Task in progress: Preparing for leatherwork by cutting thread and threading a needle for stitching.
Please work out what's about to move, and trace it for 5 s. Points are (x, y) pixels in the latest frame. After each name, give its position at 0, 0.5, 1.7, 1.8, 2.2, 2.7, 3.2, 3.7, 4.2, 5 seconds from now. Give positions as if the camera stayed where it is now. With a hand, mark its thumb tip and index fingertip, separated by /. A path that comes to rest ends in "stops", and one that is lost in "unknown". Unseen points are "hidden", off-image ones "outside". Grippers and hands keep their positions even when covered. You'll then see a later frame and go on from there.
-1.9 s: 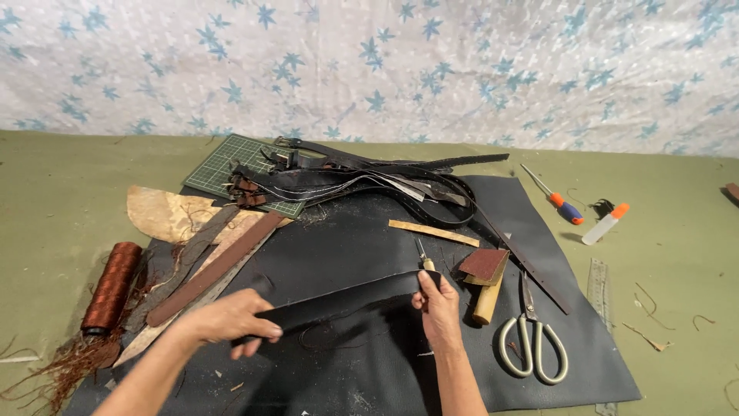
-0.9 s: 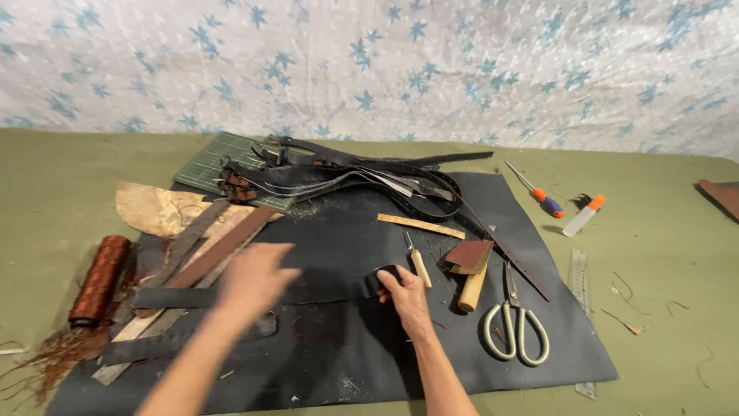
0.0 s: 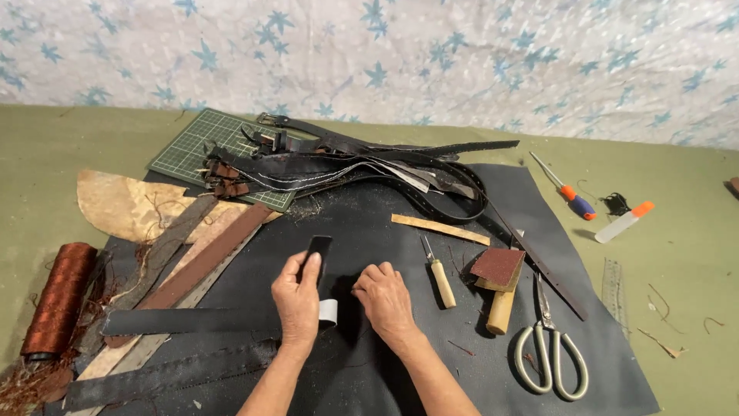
black leather strip: (254, 320) (266, 325) (269, 326) stops
wooden-handled awl: (440, 277) (440, 277) (390, 313) (390, 314) stops
left hand: (315, 257)/(319, 256) (350, 272)/(354, 265) (349, 273)/(352, 271) (350, 273)/(353, 272) (354, 275)/(358, 274) stops
right hand: (355, 289)/(359, 289) (410, 272)/(417, 271) (379, 288)/(365, 268) (377, 289)/(364, 270) (375, 294)/(362, 267) (376, 293)/(361, 270) (376, 294)/(361, 272) (378, 297)/(364, 265) (379, 300)/(365, 270) (377, 299)/(361, 276)

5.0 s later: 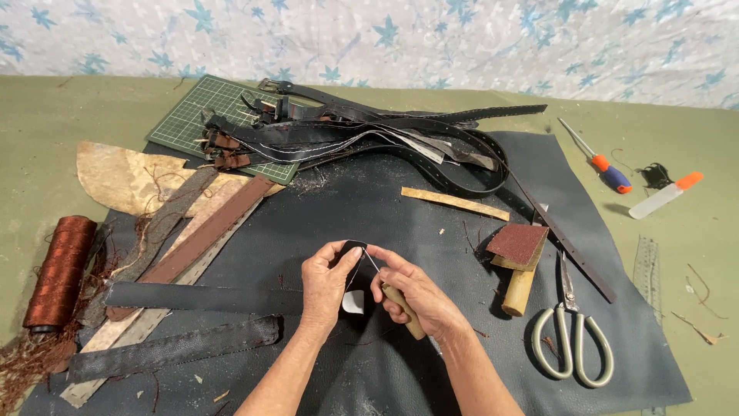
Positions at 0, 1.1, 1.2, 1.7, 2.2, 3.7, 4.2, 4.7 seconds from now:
wooden-handled awl: (396, 297) (396, 297) (397, 298) (398, 296) (398, 297) (395, 298) (373, 259) hidden
left hand: (360, 249)/(359, 247) (360, 252)/(360, 247) (359, 252)/(359, 247) (360, 253)/(361, 249) (361, 254)/(362, 253) (357, 252)/(361, 251) (362, 249)/(364, 247) (349, 232)/(351, 230)
right hand: (381, 275)/(365, 250) (382, 274)/(365, 251) (382, 275)/(366, 252) (384, 276)/(366, 253) (384, 276)/(367, 254) (378, 272)/(366, 270) (381, 270)/(377, 263) (373, 256)/(361, 236)

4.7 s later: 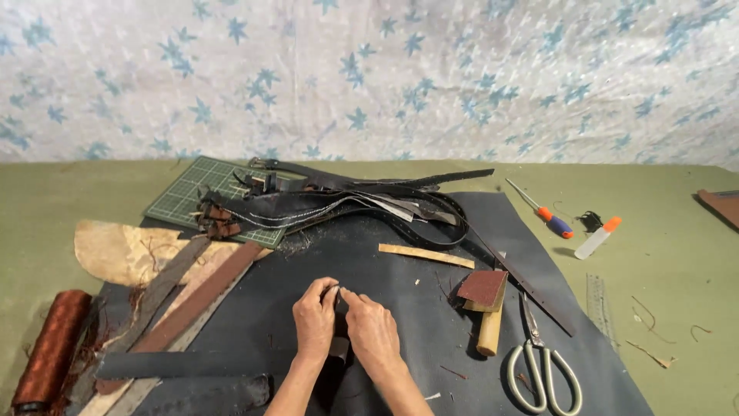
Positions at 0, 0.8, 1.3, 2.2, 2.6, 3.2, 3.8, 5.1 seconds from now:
wooden-handled awl: hidden hidden (354, 307) (367, 337) (350, 301) hidden hidden hidden
left hand: (334, 288)/(336, 286) (342, 295)/(346, 294) (347, 296)/(347, 290) (342, 297)/(343, 295) (340, 293)/(340, 288) (340, 295)/(343, 293) (333, 295)/(337, 293) (333, 295)/(337, 296)
right hand: (357, 309)/(345, 291) (368, 318)/(352, 296) (365, 321)/(352, 283) (358, 317)/(348, 296) (357, 312)/(356, 313) (359, 325)/(352, 296) (350, 321)/(341, 294) (353, 325)/(343, 298)

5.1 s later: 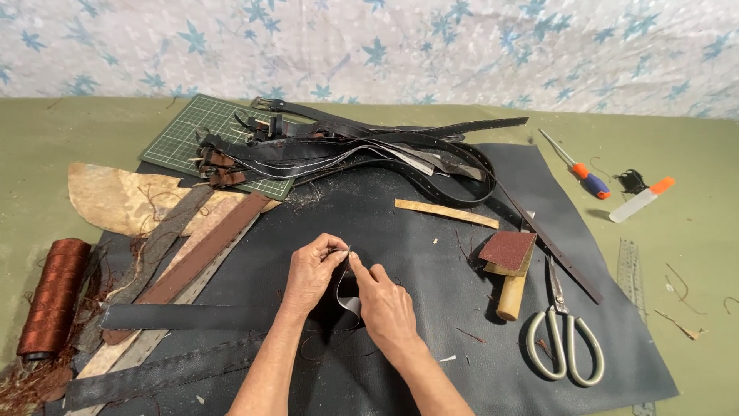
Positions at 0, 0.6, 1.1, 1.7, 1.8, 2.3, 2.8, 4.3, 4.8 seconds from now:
wooden-handled awl: hidden hidden (372, 296) (365, 273) (364, 269) hidden hidden hidden (363, 276)

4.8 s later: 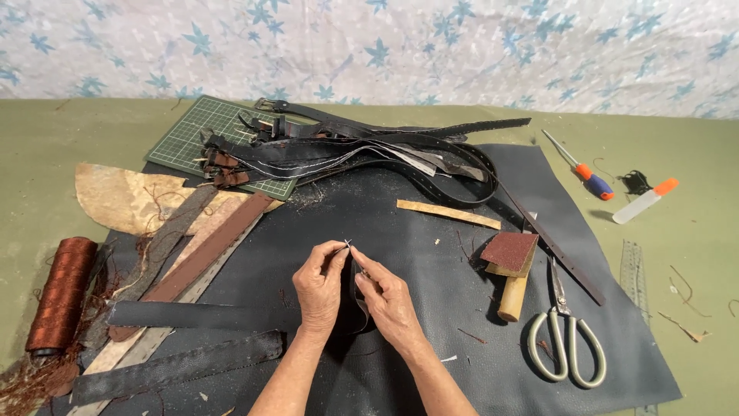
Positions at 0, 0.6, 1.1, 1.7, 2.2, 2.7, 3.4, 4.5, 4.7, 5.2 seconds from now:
black leather strip: (275, 318) (274, 319) (276, 318) (277, 318) (274, 318) (296, 314) (312, 333) (325, 331) stops
wooden-handled awl: (365, 275) (361, 275) (361, 273) (361, 272) (400, 264) (434, 309) hidden (392, 284) (390, 284) (383, 288)
left hand: (344, 251)/(345, 246) (343, 254)/(344, 249) (342, 253)/(343, 249) (346, 255)/(346, 251) (330, 247)/(333, 247) (256, 247)/(256, 238) (324, 263)/(321, 259) (324, 247)/(329, 243) (335, 246)/(336, 245) (335, 240)/(336, 243)
right hand: (358, 277)/(352, 248) (360, 281)/(350, 252) (367, 276)/(356, 251) (361, 279)/(351, 253) (393, 265)/(384, 236) (434, 298)/(417, 272) (462, 324)/(468, 339) (387, 280)/(373, 257) (384, 277)/(369, 255) (382, 281)/(365, 259)

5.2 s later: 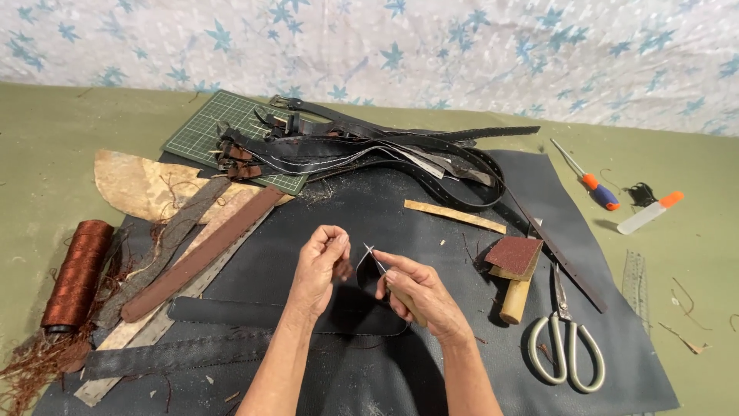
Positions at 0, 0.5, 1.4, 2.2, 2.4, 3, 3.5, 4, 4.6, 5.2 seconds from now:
black leather strip: (331, 321) (329, 321) (334, 321) (349, 322) stops
wooden-handled awl: (390, 283) (399, 300) (387, 286) (400, 301) (399, 299) (399, 299) (398, 296) (397, 298) (382, 281) (379, 281)
left hand: (345, 235)/(346, 238) (352, 240)/(358, 243) (360, 248)/(363, 245) (362, 252)/(370, 248) (362, 255)/(371, 251) (358, 252)/(370, 249) (367, 254)/(371, 249) (362, 251)/(369, 265) (355, 251)/(362, 269) (353, 249)/(358, 271)

